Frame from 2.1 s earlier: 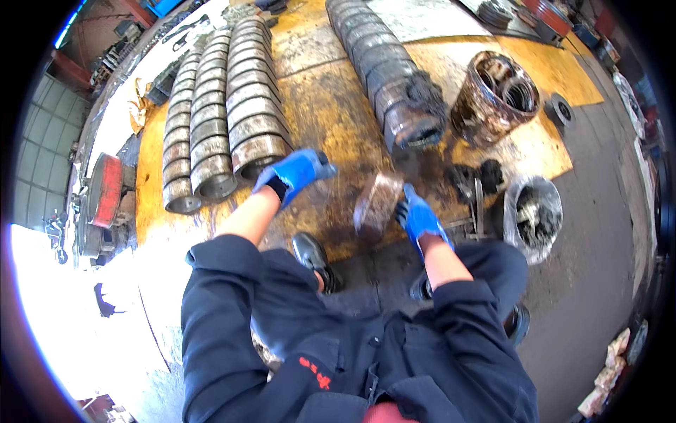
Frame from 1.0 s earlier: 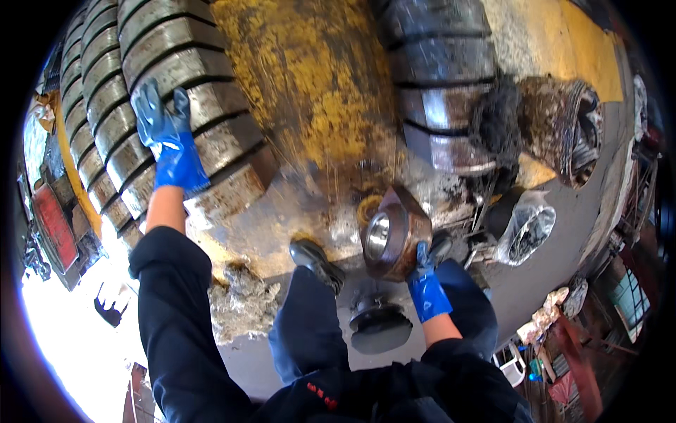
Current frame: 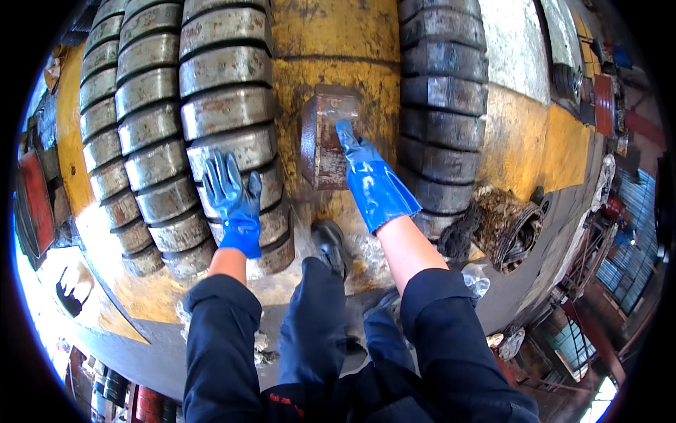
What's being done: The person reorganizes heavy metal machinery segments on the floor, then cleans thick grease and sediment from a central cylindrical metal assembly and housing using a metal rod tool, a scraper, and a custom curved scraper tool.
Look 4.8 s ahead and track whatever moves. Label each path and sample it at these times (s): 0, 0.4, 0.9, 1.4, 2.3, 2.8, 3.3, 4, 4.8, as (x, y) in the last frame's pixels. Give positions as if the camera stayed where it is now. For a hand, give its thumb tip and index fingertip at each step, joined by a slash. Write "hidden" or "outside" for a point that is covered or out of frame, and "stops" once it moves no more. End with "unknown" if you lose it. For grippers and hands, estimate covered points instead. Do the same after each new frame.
rusty brown steel bearing block: (330, 137) (316, 113) (309, 102) (311, 131) outside outside outside stops
greasy gray steel bearing block: hidden outside outside outside outside outside outside outside (357, 48)
left hand: (250, 174)/(226, 157) (263, 183)/(240, 167) (223, 137)/(201, 114) outside outside outside outside outside outside
right hand: (339, 137)/(356, 148) (323, 92)/(343, 112) (320, 89)/(330, 107) (317, 117)/(315, 134) outside outside outside outside (350, 76)/(353, 76)

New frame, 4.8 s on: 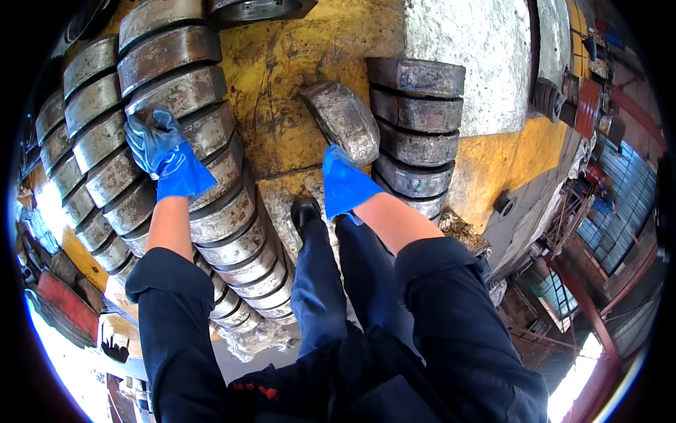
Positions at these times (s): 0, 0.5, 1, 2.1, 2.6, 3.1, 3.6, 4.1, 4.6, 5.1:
greasy gray steel bearing block: (341, 122) (361, 133) (351, 184) (393, 255) (362, 269) (355, 287) (379, 300) (375, 292) (383, 295) (393, 294)
left hand: (161, 106)/(135, 111) (176, 86)/(151, 89) (123, 95)/(135, 79) (375, 284)/(374, 266) (389, 288)/(394, 275) (386, 285)/(393, 274) (385, 292)/(390, 276) (402, 292)/(400, 272) (274, 168)/(240, 150) (222, 129)/(178, 124)
right hand: (334, 160)/(337, 158) (370, 104)/(377, 101) (353, 187)/(350, 175) (391, 248)/(381, 237) (357, 267)/(351, 256) (347, 293)/(342, 285) (386, 299)/(378, 292) (389, 293)/(378, 292) (389, 296)/(387, 300) (424, 80)/(449, 67)

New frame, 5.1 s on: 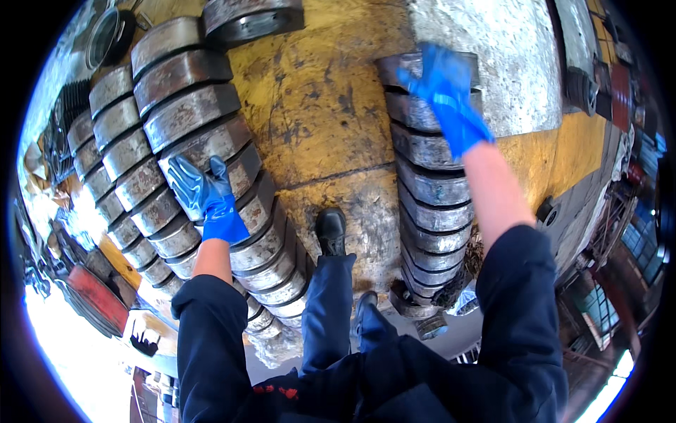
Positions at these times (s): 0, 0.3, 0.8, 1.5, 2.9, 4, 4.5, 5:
greasy gray steel bearing block: (423, 72) (415, 73) (413, 76) (388, 66) (355, 90) (389, 226) (394, 274) (395, 279)
left hand: (216, 156)/(177, 157) (213, 155)/(175, 156) (215, 156)/(180, 157) (214, 158)/(181, 160) (216, 156)/(177, 156) (212, 155)/(182, 142) unknown
right hand: (402, 70)/(428, 50) (408, 65)/(419, 54) (398, 68)/(416, 62) (369, 97)/(381, 84) (381, 60)/(375, 61) (405, 229)/(397, 222) (401, 290)/(399, 282) (409, 289)/(409, 282)

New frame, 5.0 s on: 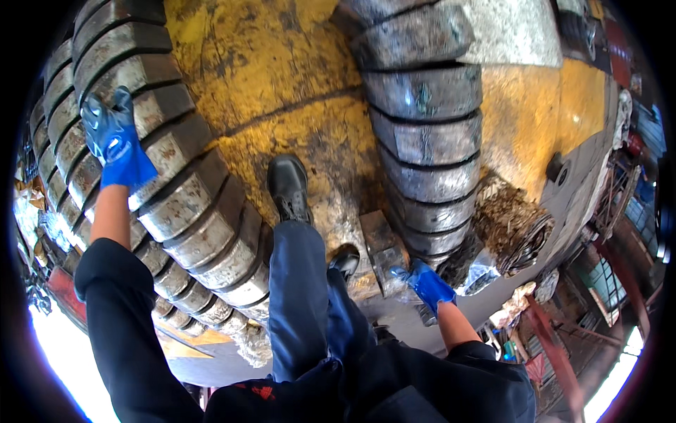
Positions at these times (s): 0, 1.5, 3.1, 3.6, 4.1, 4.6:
greasy gray steel bearing block: (384, 252) (389, 264) stops
greasy gray steel bearing block: (389, 8) (324, 34) (376, 204) (386, 215) stops
left hand: (122, 87)/(93, 93) (124, 84)/(96, 95) (128, 85)/(93, 83) (152, 241)/(148, 243) (221, 405)/(223, 411) (215, 366)/(219, 367)
right hand: (403, 263)/(403, 255) (308, 90)/(318, 81) (393, 216)/(391, 209) (409, 245)/(422, 238) (460, 347)/(459, 342) (412, 381)/(409, 381)

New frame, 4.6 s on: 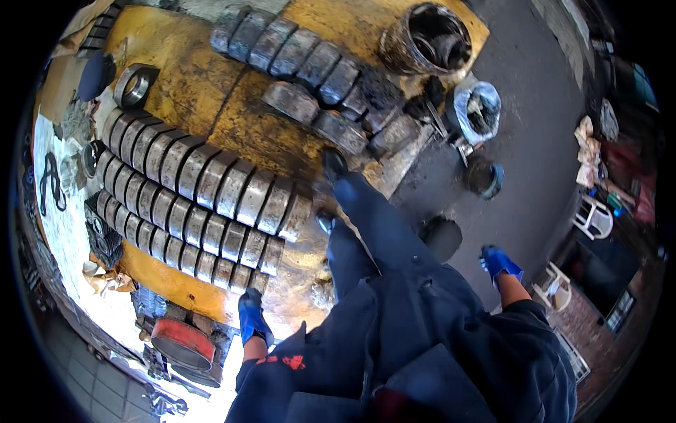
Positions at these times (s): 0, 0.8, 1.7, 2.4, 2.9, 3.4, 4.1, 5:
left hand: (255, 281)/(262, 287) (366, 239)/(363, 242) (376, 270)/(369, 263) (384, 230)/(395, 217) (354, 198)/(361, 191) (352, 218)/(364, 219) (349, 170)/(352, 154) (377, 201)/(374, 194)
right hand: (484, 251)/(482, 254) (433, 241)/(425, 251) (497, 268)/(489, 270) (449, 286)/(444, 283) (442, 206)/(443, 204) (436, 205)/(438, 200) (476, 207)/(472, 200) (443, 214)/(437, 212)

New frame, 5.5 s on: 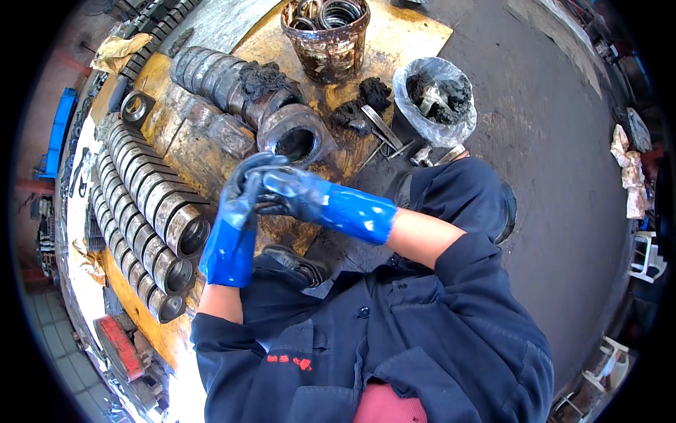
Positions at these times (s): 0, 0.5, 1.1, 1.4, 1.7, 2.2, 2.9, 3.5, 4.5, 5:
metal rod tool: (400, 149) (420, 151) (398, 138) (324, 93) (278, 155) (298, 145) (275, 138) (280, 126) (305, 141) (315, 160)
steel hammer: (423, 157) (423, 157) (423, 157) (423, 157) (423, 157) (423, 157) (428, 158) (395, 11) (325, 94) (315, 138)
left hand: (257, 168)/(267, 155) (257, 175)/(256, 167) (261, 174)/(255, 164) (269, 156)/(244, 126) (286, 172)/(277, 154) (284, 167)/(272, 170) (255, 175)/(259, 170) (273, 146)/(270, 135) (287, 162)/(288, 153) (293, 180)/(294, 176)
right hand: (269, 171)/(253, 173) (400, 153)/(401, 165) (380, 134)/(375, 137) (339, 107)/(344, 105) (311, 140)/(311, 133) (439, 157)/(446, 156) (438, 173)/(445, 171) (404, 48)/(380, 54) (335, 116)/(337, 134) (320, 170)/(320, 177)

